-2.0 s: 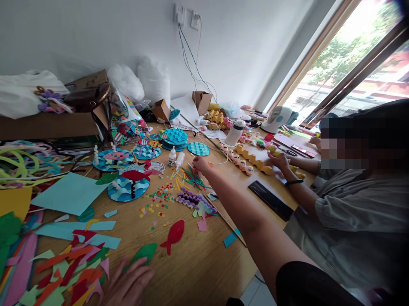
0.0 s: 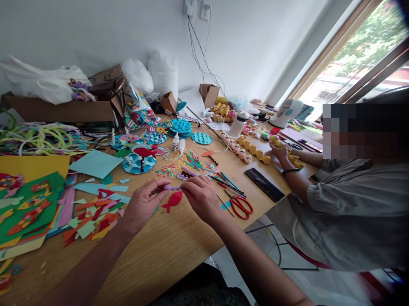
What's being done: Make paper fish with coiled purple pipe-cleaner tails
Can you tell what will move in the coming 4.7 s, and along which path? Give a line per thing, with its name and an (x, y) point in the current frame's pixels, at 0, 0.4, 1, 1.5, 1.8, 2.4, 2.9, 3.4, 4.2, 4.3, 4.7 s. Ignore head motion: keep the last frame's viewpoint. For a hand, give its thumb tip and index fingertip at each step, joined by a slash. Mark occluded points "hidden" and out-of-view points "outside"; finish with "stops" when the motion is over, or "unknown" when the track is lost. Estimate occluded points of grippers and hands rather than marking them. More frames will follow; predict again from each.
coiled purple pipe cleaner: (173, 189) (178, 196) (183, 201) (182, 201) (182, 201) (182, 201) hidden hidden hidden hidden hidden
left hand: (169, 190)/(170, 184) (175, 191)/(177, 193) (169, 197)/(175, 197) (169, 200)/(181, 199) (171, 202)/(182, 200) (172, 203)/(182, 200) (170, 200)/(182, 197) (172, 201)/(183, 200) (172, 202)/(180, 200) stops
right hand: (182, 188)/(179, 189) (181, 200)/(178, 198) (188, 204)/(183, 203) (188, 204)/(183, 203) (187, 204)/(183, 204) (186, 204)/(184, 205) (182, 201)/(176, 200) (183, 201)/(176, 200) (180, 205)/(177, 204) stops

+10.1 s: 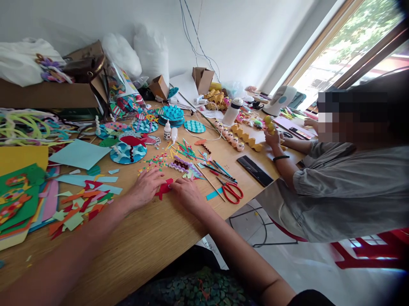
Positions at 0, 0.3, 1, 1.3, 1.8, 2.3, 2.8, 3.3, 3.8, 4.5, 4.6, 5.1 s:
green paper fish: hidden hidden (137, 203) (137, 203) (137, 203) (137, 203) (142, 200) stops
coiled purple pipe cleaner: hidden (179, 163) (179, 162) (180, 160) (156, 188) (148, 199) (147, 204) stops
left hand: (157, 184)/(167, 184) (153, 186)/(165, 185) (135, 178)/(145, 176) (137, 175)/(142, 168) (149, 185)/(152, 184) (144, 197)/(146, 197) (142, 200)/(146, 202) (142, 201)/(145, 205) (142, 200)/(145, 203) (139, 206)/(145, 203) stops
right hand: (174, 189)/(169, 189) (185, 177)/(181, 177) (186, 167)/(185, 168) (187, 166)/(185, 168) (167, 193)/(168, 197) (150, 202)/(148, 202) (150, 207)/(145, 207) (151, 208)/(144, 207) (150, 208)/(144, 209) (148, 208)/(142, 209) (148, 208)/(142, 209) (151, 207)/(143, 207)

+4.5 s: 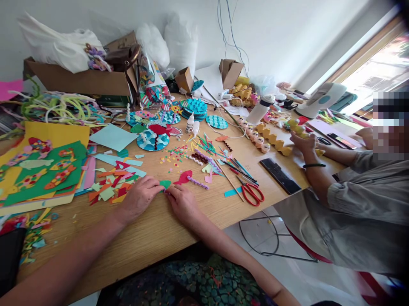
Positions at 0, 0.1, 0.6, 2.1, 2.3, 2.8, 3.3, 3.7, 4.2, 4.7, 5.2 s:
green paper fish: (164, 184) (164, 184) (165, 185) (163, 185) (162, 186) (164, 184) (160, 186) (156, 175) stops
coiled purple pipe cleaner: (198, 183) (198, 183) (198, 183) (198, 183) (198, 183) (198, 183) (198, 183) (198, 183) (201, 186) (191, 178) (199, 184)
coiled purple pipe cleaner: (167, 191) (167, 191) (168, 191) hidden hidden hidden (163, 189) (159, 176) (163, 183) stops
left hand: (161, 190)/(165, 189) (161, 189)/(166, 188) (162, 188)/(167, 188) (156, 187)/(165, 189) (154, 186)/(163, 186) (156, 189)/(166, 190) (150, 181)/(156, 177) (138, 181)/(146, 178) (146, 175)/(156, 174) (148, 175)/(157, 173) (145, 190)/(148, 194)
right hand: (168, 194)/(162, 194) (169, 194)/(162, 194) (171, 194)/(164, 192) (167, 195)/(162, 194) (167, 194)/(162, 193) (167, 195)/(161, 192) (167, 193)/(164, 193) (162, 179)/(161, 180) (171, 177)/(167, 177) (191, 174)/(186, 174) (212, 173)/(208, 174)

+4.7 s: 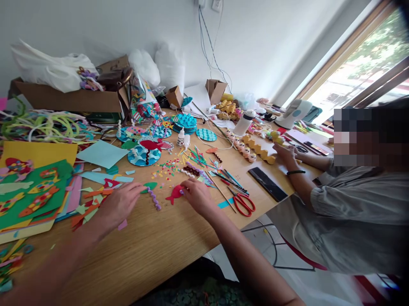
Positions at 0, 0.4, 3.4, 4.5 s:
coiled purple pipe cleaner: (183, 192) (192, 197) stops
yellow decorated paper fish: (9, 204) (9, 204) outside (146, 229)
left hand: (139, 192)/(148, 189) (135, 208)/(138, 213) (3, 205)/outside (134, 232)/(137, 225)
right hand: (182, 188)/(178, 189) (204, 186)/(200, 187) (181, 236)/(176, 243) (156, 220)/(155, 214)

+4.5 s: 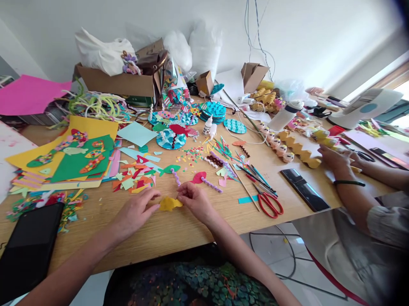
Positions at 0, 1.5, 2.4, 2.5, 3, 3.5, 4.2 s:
yellow decorated paper fish: (169, 203) (36, 168) (14, 180) stops
left hand: (159, 203)/(161, 198) (53, 171)/(52, 166) (89, 157)/(92, 151) (95, 155)/(97, 151) (96, 157)/(95, 153) (93, 157)/(91, 153) (89, 154)/(88, 148)
right hand: (178, 198)/(178, 193) (187, 215)/(184, 221) stops

